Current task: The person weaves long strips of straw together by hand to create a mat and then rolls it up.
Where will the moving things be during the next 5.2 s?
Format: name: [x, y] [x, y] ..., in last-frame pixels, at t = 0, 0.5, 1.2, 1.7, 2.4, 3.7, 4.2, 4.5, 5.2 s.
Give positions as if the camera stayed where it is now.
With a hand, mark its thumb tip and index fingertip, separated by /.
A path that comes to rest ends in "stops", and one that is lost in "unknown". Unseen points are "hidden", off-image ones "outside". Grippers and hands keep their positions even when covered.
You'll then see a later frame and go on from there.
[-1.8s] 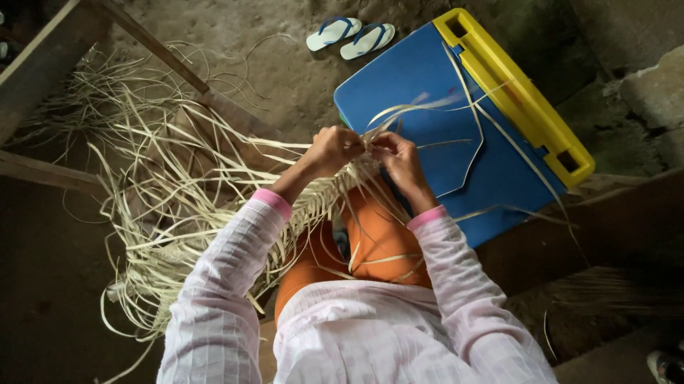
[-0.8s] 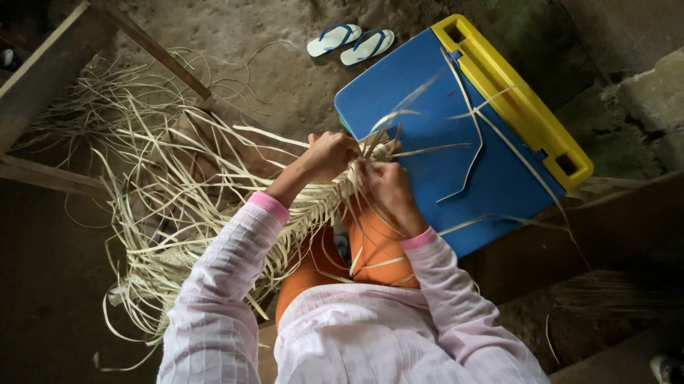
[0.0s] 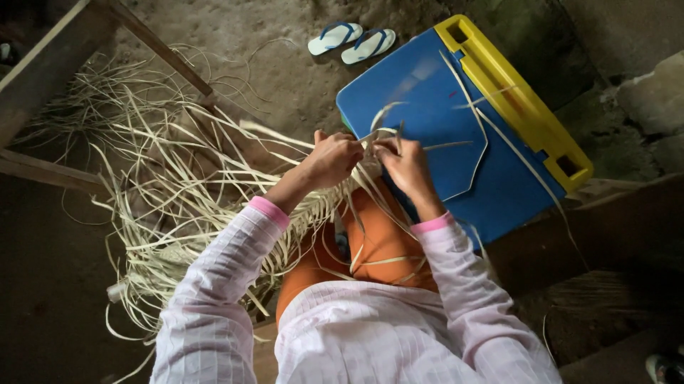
woven straw mat with loose strip ends: [256, 220] [257, 220] [256, 219] [256, 217] [255, 221] [249, 225] [261, 221] [259, 220] [241, 213]
left hand: [360, 158]/[362, 160] [363, 157]/[360, 161] [366, 157]/[365, 161] [370, 157]/[366, 160] [369, 160]/[366, 160] [431, 34]/outside [376, 154]/[371, 157] [380, 157]/[371, 157] [373, 140]/[368, 143]
right hand: [374, 149]/[371, 142] [371, 166]/[370, 163] [474, 215]/[420, 188] [368, 162]/[370, 158] [378, 142]/[383, 140] [359, 169]/[378, 146] [367, 167]/[376, 155] [401, 180]/[413, 175] [388, 199]/[393, 194]

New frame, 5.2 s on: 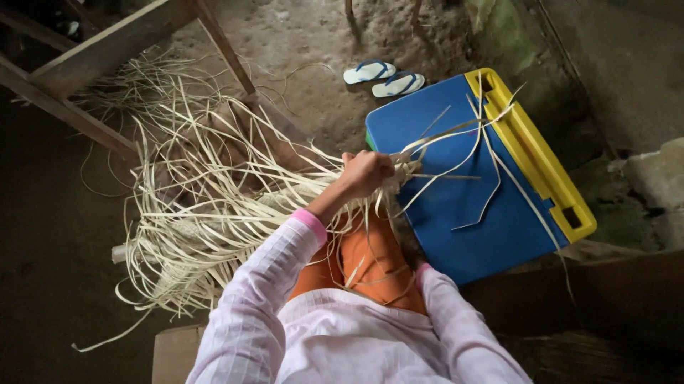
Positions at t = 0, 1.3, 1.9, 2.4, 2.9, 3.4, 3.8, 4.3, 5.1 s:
woven straw mat with loose strip ends: [262, 215] [264, 226] [273, 230] [280, 228] [281, 227] [278, 231] [283, 227] stops
left hand: [395, 173]/[389, 175] [398, 177]/[391, 179] [414, 194]/[409, 203] [409, 187]/[406, 191] [423, 158]/[416, 160] [429, 136]/[439, 135] [412, 181]/[409, 185] [416, 185]/[412, 190] [407, 186]/[398, 190]
right hand: [396, 231]/[401, 227] [380, 190]/[383, 192] [387, 203]/[387, 206] [387, 197]/[391, 197] [389, 196]/[394, 194] [394, 202]/[398, 198] [393, 198]/[397, 197] [398, 197]/[399, 198] [398, 200]/[404, 196]

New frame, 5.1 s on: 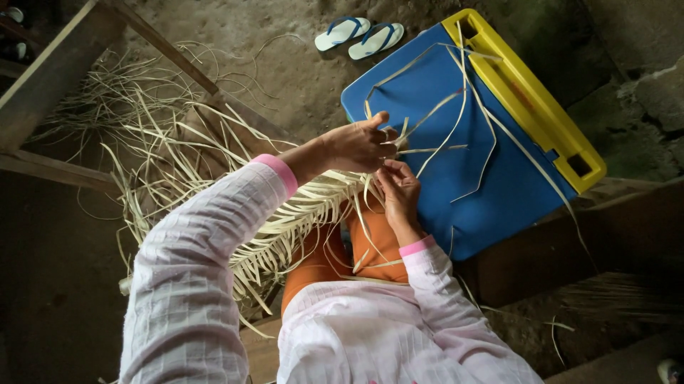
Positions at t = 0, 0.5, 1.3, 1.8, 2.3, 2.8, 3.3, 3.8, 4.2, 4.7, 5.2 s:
left hand: [383, 152]/[374, 159] [385, 150]/[379, 160] [384, 151]/[381, 159] [384, 151]/[381, 160] [400, 163]/[395, 160] [401, 164]/[391, 162] [398, 167]/[382, 170] [389, 162]/[380, 166] [392, 161]/[388, 161] [386, 166]/[378, 171] [382, 167]/[380, 171]
right hand: [378, 167]/[384, 162] [379, 166]/[386, 164] [381, 165]/[386, 167] [377, 165]/[380, 167] [382, 167]/[385, 170] [380, 173]/[385, 172] [380, 177]/[387, 173] [386, 169]/[389, 168] [387, 169]/[391, 167] [395, 167]/[392, 165] [395, 165]/[392, 166]

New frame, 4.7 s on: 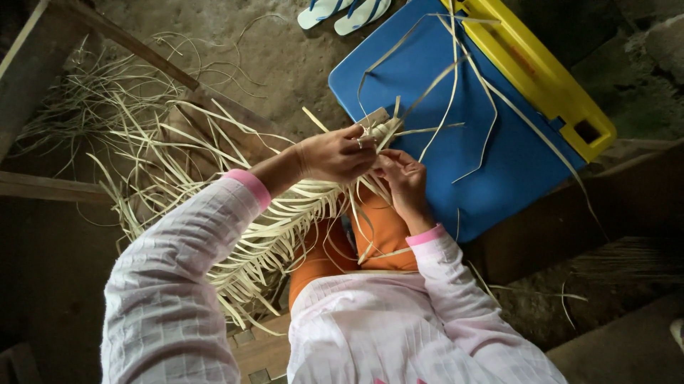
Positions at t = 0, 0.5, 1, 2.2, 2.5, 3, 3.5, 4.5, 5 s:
left hand: [371, 157]/[364, 163] [366, 158]/[365, 163] [361, 145]/[361, 139] [366, 149]/[363, 151] [365, 150]/[362, 154] [366, 143]/[360, 145] [366, 142]/[363, 143] [359, 138]/[361, 146] [366, 144]/[366, 148]
right hand: [382, 156]/[380, 152] [382, 153]/[380, 153] [380, 148]/[381, 148] [367, 163]/[369, 162] [398, 128]/[391, 137] [371, 135]/[371, 129] [367, 136]/[372, 134] [371, 144]/[370, 144] [362, 164]/[364, 158]

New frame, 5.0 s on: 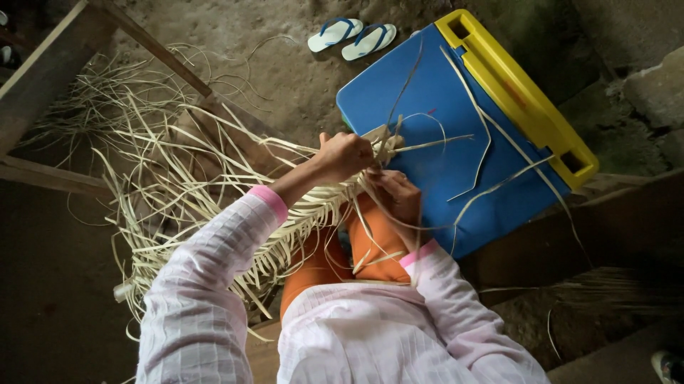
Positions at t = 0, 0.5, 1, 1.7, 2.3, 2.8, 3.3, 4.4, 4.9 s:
left hand: [370, 161]/[370, 164] [369, 159]/[370, 161] [357, 167]/[356, 165] [348, 155]/[344, 157] [352, 174]/[347, 164] [361, 216]/[364, 195] [370, 219]/[372, 182] [374, 216]/[375, 209] [369, 169]/[373, 170]
right hand: [366, 177]/[368, 172] [363, 172]/[370, 177] [368, 172]/[373, 173] [377, 166]/[379, 170] [378, 170]/[378, 174] [376, 171]/[374, 173] [374, 176]/[372, 173] [372, 176]/[375, 178] [370, 178]/[376, 153]

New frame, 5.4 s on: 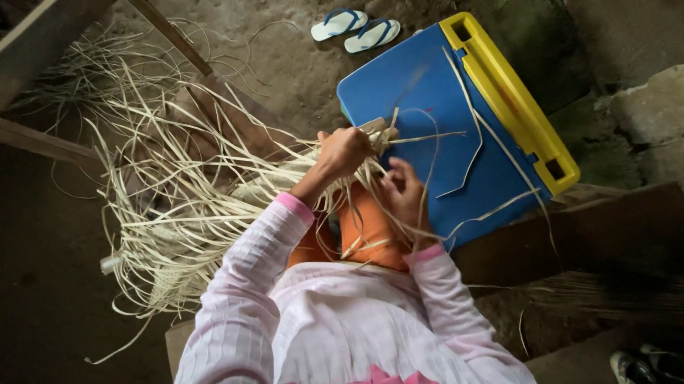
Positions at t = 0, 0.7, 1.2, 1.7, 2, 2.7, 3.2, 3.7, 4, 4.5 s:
woven straw mat with loose strip ends: [251, 204] [254, 203] [258, 203] [266, 209] [272, 211] [279, 212] [281, 211] [281, 208] stops
left hand: [372, 150]/[370, 156] [371, 134]/[374, 140] [381, 146]/[379, 144] [402, 65]/[388, 61] [428, 95]/[438, 97] [398, 148]/[394, 155] [386, 152]/[383, 154] [385, 151]/[377, 155] [388, 151]/[384, 152] [392, 149]/[394, 152]
right hand: [382, 179]/[389, 163] [595, 264]/[638, 285] [372, 159]/[372, 149] [368, 168]/[377, 163] [375, 172]/[380, 169] [380, 168]/[385, 166] [383, 168]/[389, 163] [387, 162]/[391, 161] stops

